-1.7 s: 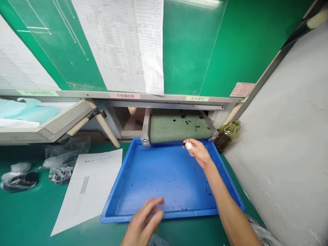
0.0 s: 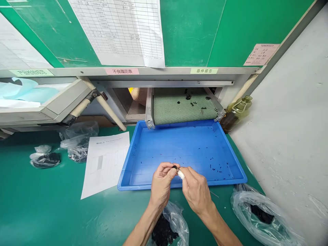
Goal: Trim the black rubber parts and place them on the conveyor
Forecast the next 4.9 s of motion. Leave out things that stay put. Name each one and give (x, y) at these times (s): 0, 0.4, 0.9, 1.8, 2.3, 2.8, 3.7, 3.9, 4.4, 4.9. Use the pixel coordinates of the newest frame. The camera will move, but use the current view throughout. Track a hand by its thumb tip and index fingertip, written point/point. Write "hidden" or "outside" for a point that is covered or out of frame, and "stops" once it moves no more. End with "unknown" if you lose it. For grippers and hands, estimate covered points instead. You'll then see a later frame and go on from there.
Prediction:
thin metal trimming tool: (210, 192) hidden hidden hidden hidden hidden hidden (211, 204) (207, 207) (180, 174)
small black rubber part: (178, 102) (178, 102) (178, 102) (178, 102) (178, 102) (171, 114) (164, 179) (167, 182) (170, 185) (170, 179)
left hand: (176, 168)/(172, 166) (175, 165)/(174, 164) (153, 173)/(157, 170) unknown
right hand: (185, 174)/(178, 177) (184, 169)/(179, 175) (187, 186)/(183, 182) (219, 123)/(215, 117) (202, 106)/(197, 104) (173, 118)/(169, 117) (182, 188)/(172, 183) (181, 191)/(173, 192) (178, 191)/(172, 196) (184, 179)/(177, 178)

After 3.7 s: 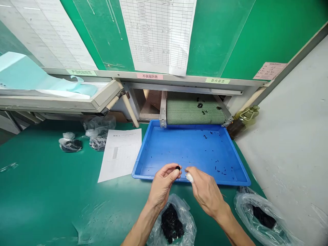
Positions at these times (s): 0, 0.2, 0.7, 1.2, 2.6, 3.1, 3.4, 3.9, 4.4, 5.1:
thin metal trimming tool: hidden (218, 192) (214, 194) (189, 168) hidden hidden (213, 108) (194, 169) (185, 189) (187, 197)
small black rubber part: (177, 168) (180, 171) (182, 174) (180, 171) hidden hidden hidden hidden hidden hidden
small black rubber part: (198, 99) (198, 99) (198, 99) (198, 99) (198, 99) (198, 99) (193, 115) (178, 164) (178, 184) (182, 194)
right hand: (193, 177)/(184, 172) (191, 180)/(184, 180) (189, 179)/(183, 184) (193, 172)/(187, 171) (213, 172)/(205, 171) (199, 104)/(201, 103) (195, 99)/(196, 98) (180, 166)/(181, 166) (197, 201)/(183, 190) (191, 201)/(186, 210)

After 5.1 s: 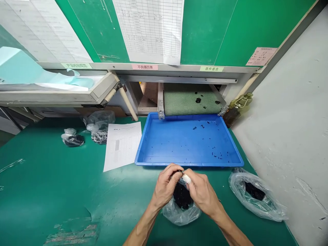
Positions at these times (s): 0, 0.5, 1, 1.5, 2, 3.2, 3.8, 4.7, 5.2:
thin metal trimming tool: (184, 174) (198, 162) (196, 146) (195, 133) (194, 120) (221, 191) (186, 166) hidden hidden
small black rubber part: (202, 96) (202, 96) (202, 96) (197, 92) (182, 116) (183, 175) (180, 168) hidden hidden
left hand: (180, 173)/(184, 172) (175, 163)/(175, 161) (185, 191)/(191, 191) unknown
right hand: (188, 177)/(184, 185) (201, 166)/(195, 165) (202, 169)/(194, 165) (196, 96)/(198, 94) (184, 114)/(183, 116) (196, 184)/(184, 178) (193, 167)/(188, 169) (206, 168)/(200, 169) (216, 110)/(219, 106)

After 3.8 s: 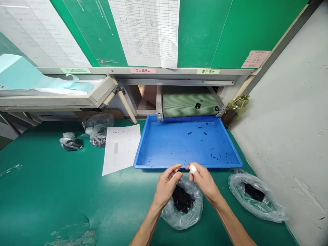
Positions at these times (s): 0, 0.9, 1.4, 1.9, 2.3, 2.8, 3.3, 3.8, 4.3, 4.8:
thin metal trimming tool: (184, 167) hidden hidden (210, 135) hidden hidden hidden hidden hidden hidden
round black rubber disc: (217, 109) (217, 109) (217, 109) (201, 129) (184, 162) (183, 170) (186, 162) (181, 158) (174, 157) (181, 167)
round black rubber disc: (198, 107) (198, 107) (198, 107) (198, 107) (198, 107) (198, 107) (198, 107) (198, 107) (191, 124) (186, 154)
left hand: (181, 172)/(183, 166) (187, 198)/(193, 195) unknown
right hand: (192, 169)/(187, 171) (204, 170)/(199, 171) (214, 111)/(216, 108) (202, 129)/(199, 128) (188, 165)/(184, 162) (187, 174)/(179, 172) (196, 157)/(191, 157) (199, 141)/(197, 139) (188, 129)/(190, 127) (186, 161)/(182, 161)

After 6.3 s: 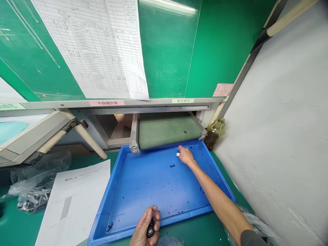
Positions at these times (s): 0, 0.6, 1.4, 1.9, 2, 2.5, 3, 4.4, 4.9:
round black rubber disc: (150, 231) outside outside (169, 232) (170, 232) (200, 243) hidden hidden hidden
round black rubber disc: (179, 148) outside hidden hidden hidden hidden hidden hidden hidden
left hand: (153, 209)/(156, 210) (168, 237)/(170, 238) (174, 232)/(171, 241) (169, 223)/(169, 233) (169, 223)/(169, 232) (205, 238)/(200, 241) outside unknown
right hand: (177, 153)/(178, 150) (173, 240)/(167, 234) (176, 223)/(172, 228) (195, 198)/(189, 193) (195, 198)/(188, 193) (198, 225)/(189, 211) (197, 227)/(188, 208) (197, 151)/(192, 149) (183, 120)/(185, 117)

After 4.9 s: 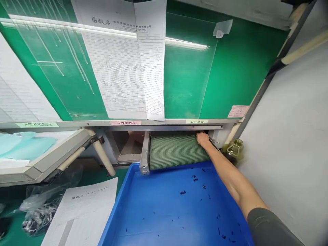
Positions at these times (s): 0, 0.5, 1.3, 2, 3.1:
round black rubber disc: hidden (177, 185) outside outside hidden
right hand: (195, 139)/(197, 136) (185, 182)/(180, 180) outside outside outside

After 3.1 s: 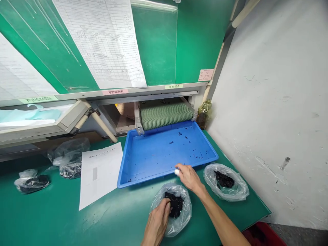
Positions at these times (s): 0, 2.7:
left hand: (170, 204)/(173, 205) (187, 180)/(182, 180)
right hand: (181, 171)/(175, 168) (196, 186)/(193, 186)

